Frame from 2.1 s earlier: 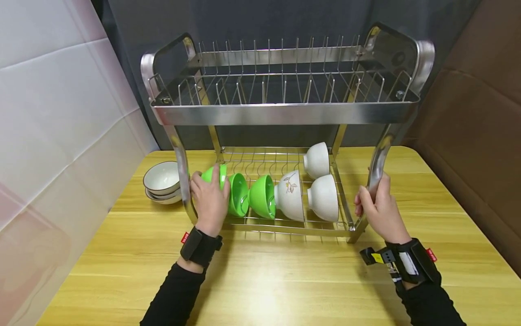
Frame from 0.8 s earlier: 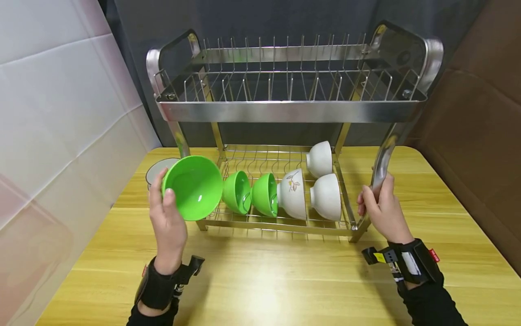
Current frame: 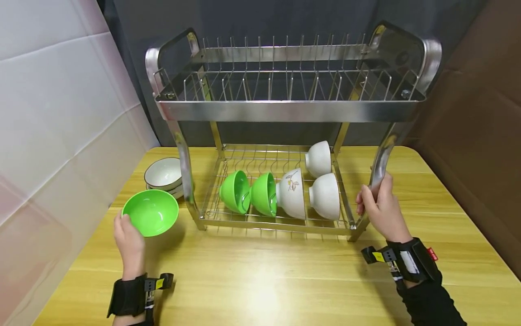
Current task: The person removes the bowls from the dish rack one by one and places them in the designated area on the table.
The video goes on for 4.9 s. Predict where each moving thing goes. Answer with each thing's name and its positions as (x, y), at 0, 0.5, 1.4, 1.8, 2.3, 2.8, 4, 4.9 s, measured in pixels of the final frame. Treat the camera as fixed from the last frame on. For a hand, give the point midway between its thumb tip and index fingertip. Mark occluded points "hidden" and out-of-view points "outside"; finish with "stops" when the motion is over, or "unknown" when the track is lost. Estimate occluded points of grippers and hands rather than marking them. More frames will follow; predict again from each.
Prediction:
green plastic bowl: (151, 213) (156, 218) (157, 223) (157, 223) (153, 228) stops
green plastic bowl: (235, 192) (235, 192) (235, 192) (235, 192) (235, 192) (235, 192) (238, 190) (227, 185)
left hand: (128, 212) (136, 221) (141, 227) (139, 226) (139, 203) (202, 178) (240, 179) (229, 178)

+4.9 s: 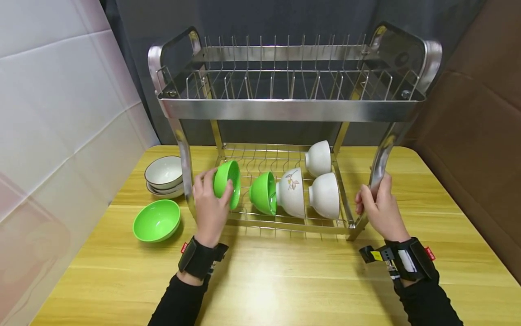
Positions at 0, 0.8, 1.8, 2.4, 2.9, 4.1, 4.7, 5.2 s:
green plastic bowl: (228, 184) (156, 208) (151, 215) (155, 218) (156, 218) (159, 223) stops
left hand: (230, 177) (134, 203) (130, 220) (137, 224) (140, 224) (250, 175) (271, 179) (272, 178)

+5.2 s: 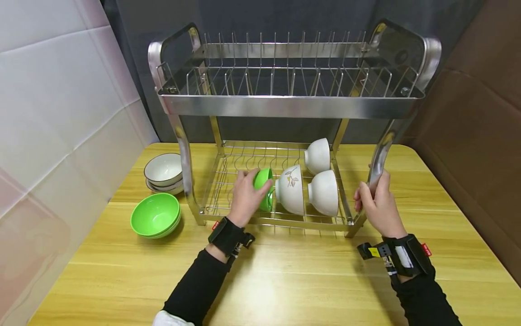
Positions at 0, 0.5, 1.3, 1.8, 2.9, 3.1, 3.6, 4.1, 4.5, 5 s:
green plastic bowl: (265, 187) (256, 168) (181, 185) (148, 197) (154, 209) (156, 209) (148, 213) stops
left hand: (272, 176) (265, 166) (163, 172) (127, 193) (134, 216) (136, 217) (128, 207) (159, 160) (192, 144) (197, 153)

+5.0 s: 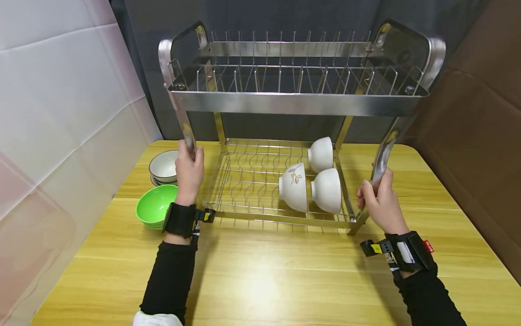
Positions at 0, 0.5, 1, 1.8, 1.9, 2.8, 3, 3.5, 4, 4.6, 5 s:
white bowl with flower pattern: (294, 187) (294, 187) (294, 187) (293, 186) (293, 186) (295, 185) (296, 185) (295, 183) (276, 195) (309, 199) (353, 203)
right hand: (373, 173) (379, 169) (396, 150) (308, 182) (307, 183) (303, 185) (305, 181) (308, 175) (288, 205) (326, 221) (377, 231)

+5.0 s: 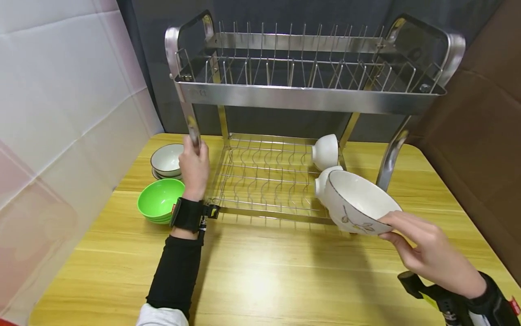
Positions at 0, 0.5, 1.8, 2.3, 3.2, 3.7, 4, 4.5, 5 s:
white bowl with flower pattern: (361, 204) hidden (392, 176) (389, 174) (386, 175) stops

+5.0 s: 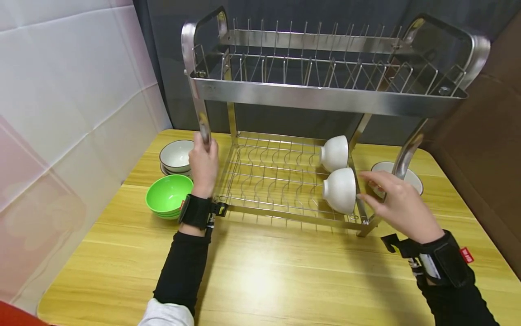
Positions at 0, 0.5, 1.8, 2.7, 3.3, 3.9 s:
plain white bowl with dark rim: (340, 190) (340, 188) (341, 184) (325, 192) (369, 200) (446, 194)
right hand: (366, 186) (353, 185) (355, 180) (336, 200) (388, 221) (462, 213)

